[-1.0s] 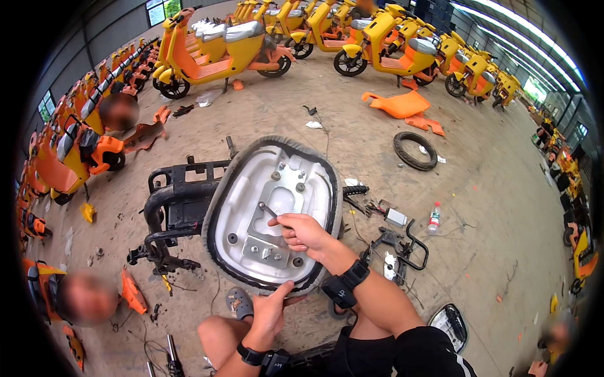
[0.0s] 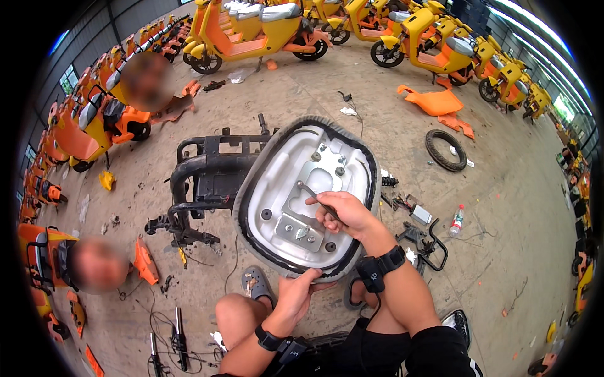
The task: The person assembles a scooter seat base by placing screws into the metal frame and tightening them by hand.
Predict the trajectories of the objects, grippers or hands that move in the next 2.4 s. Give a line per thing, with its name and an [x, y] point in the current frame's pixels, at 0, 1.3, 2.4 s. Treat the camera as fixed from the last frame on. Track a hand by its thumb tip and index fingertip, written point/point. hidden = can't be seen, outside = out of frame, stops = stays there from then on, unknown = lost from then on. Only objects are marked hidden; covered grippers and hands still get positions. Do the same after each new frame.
metal socket wrench: [314, 196] [313, 195] [346, 198]
right hand: [321, 198]/[308, 203] [319, 197]/[307, 203] [356, 202]/[350, 196]

